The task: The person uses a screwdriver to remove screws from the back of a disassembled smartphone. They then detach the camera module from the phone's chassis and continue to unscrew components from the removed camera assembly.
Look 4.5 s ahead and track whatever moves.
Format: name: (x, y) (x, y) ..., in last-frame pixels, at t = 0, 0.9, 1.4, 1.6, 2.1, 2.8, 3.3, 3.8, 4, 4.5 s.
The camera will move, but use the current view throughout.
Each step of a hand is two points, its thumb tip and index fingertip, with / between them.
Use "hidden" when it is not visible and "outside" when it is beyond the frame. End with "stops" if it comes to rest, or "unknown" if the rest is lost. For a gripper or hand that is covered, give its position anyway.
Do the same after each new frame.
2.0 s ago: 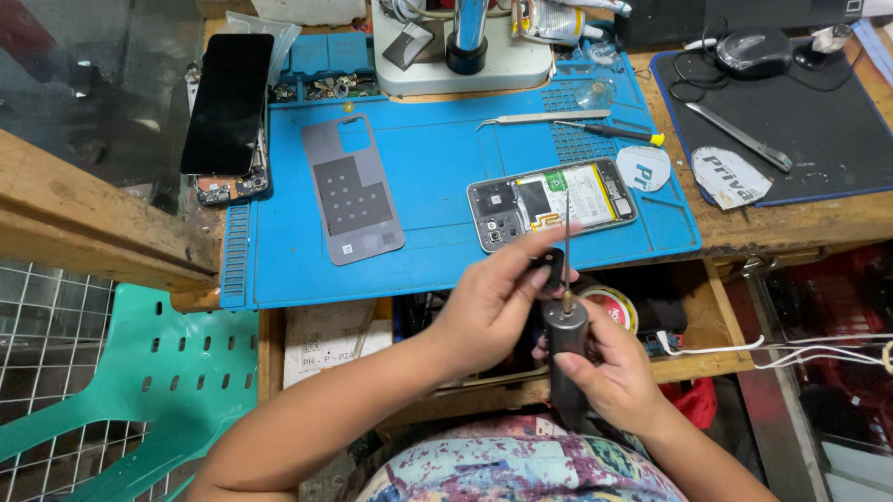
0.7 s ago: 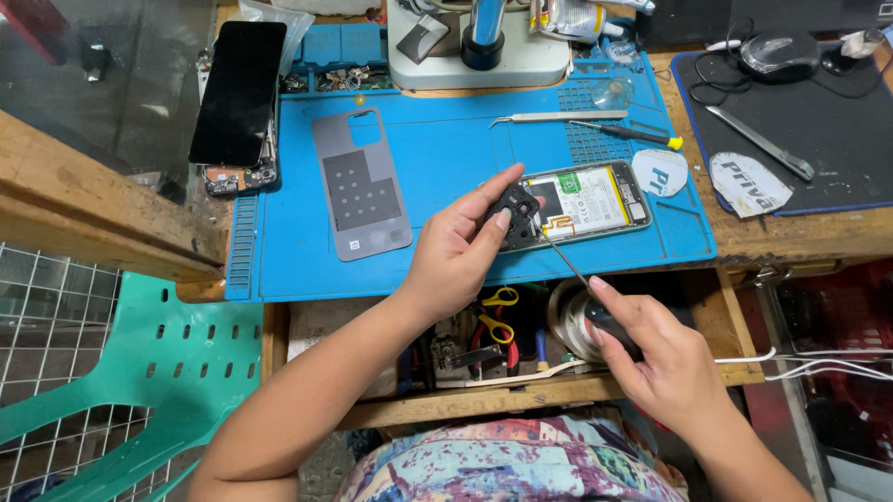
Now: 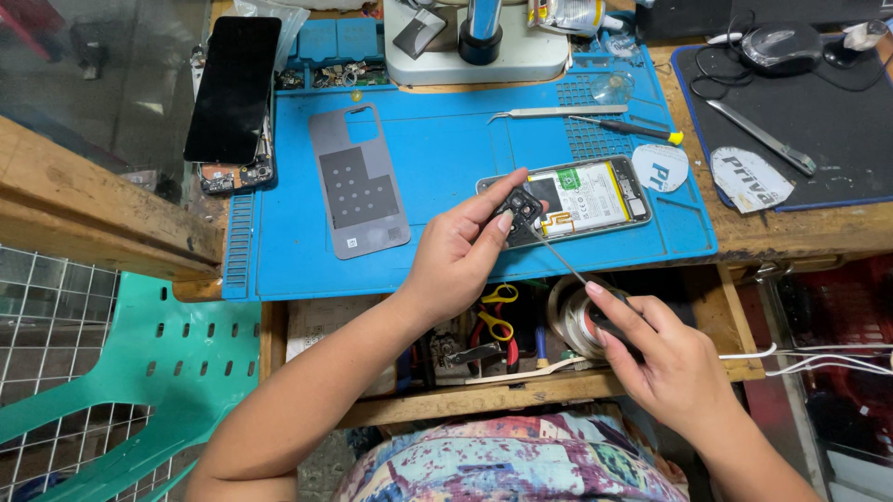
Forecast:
black square camera module cover: (520, 208) (524, 209) (524, 210) (525, 217) (529, 226) (535, 220) (540, 237) (514, 217) (500, 196) (508, 202)
dark gray electric screwdriver: (611, 321) (619, 317) (625, 313) (625, 313) (629, 306) (648, 306) (593, 283) (610, 317) (612, 329) (598, 334)
left hand: (509, 220)/(524, 172) (511, 221)/(526, 174) (512, 222)/(527, 174) (514, 226)/(530, 176) (518, 232)/(529, 177) (522, 231)/(534, 208) (536, 261)/(550, 210) (511, 242)/(530, 188) (490, 215)/(517, 165) (506, 222)/(526, 177)
right hand: (603, 336)/(595, 285) (611, 331)/(602, 280) (613, 327)/(608, 276) (611, 326)/(609, 274) (615, 318)/(615, 266) (625, 322)/(649, 248) (580, 304)/(561, 248) (611, 332)/(609, 251) (601, 349)/(607, 285) (588, 357)/(583, 301)

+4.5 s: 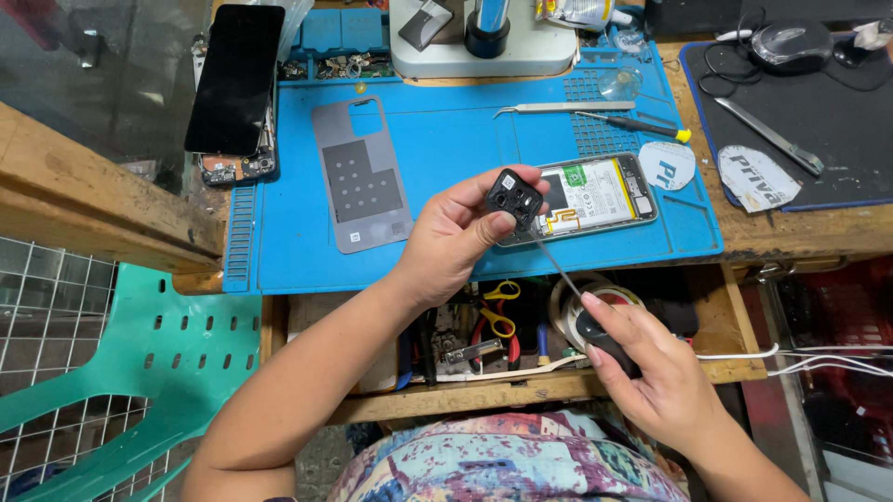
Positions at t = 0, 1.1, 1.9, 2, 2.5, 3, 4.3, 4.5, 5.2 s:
black square camera module cover: (513, 198) (513, 202) (515, 210) (516, 213) (525, 218) (525, 220) (529, 229) stops
dark gray electric screwdriver: (603, 332) (601, 335) (611, 330) (611, 330) (614, 327) (614, 325) (595, 319) (590, 317) (610, 321)
left hand: (511, 218)/(532, 173) (510, 219)/(531, 182) (512, 229)/(537, 191) (514, 230)/(539, 194) (520, 235)/(547, 202) (519, 232)/(551, 205) (526, 244)/(553, 215) stops
right hand: (592, 355)/(588, 299) (590, 355)/(585, 299) (601, 347)/(600, 292) (600, 346)/(600, 292) (604, 346)/(604, 289) (603, 344)/(603, 289) (582, 332)/(588, 277) (576, 331)/(582, 275) (600, 338)/(604, 284)

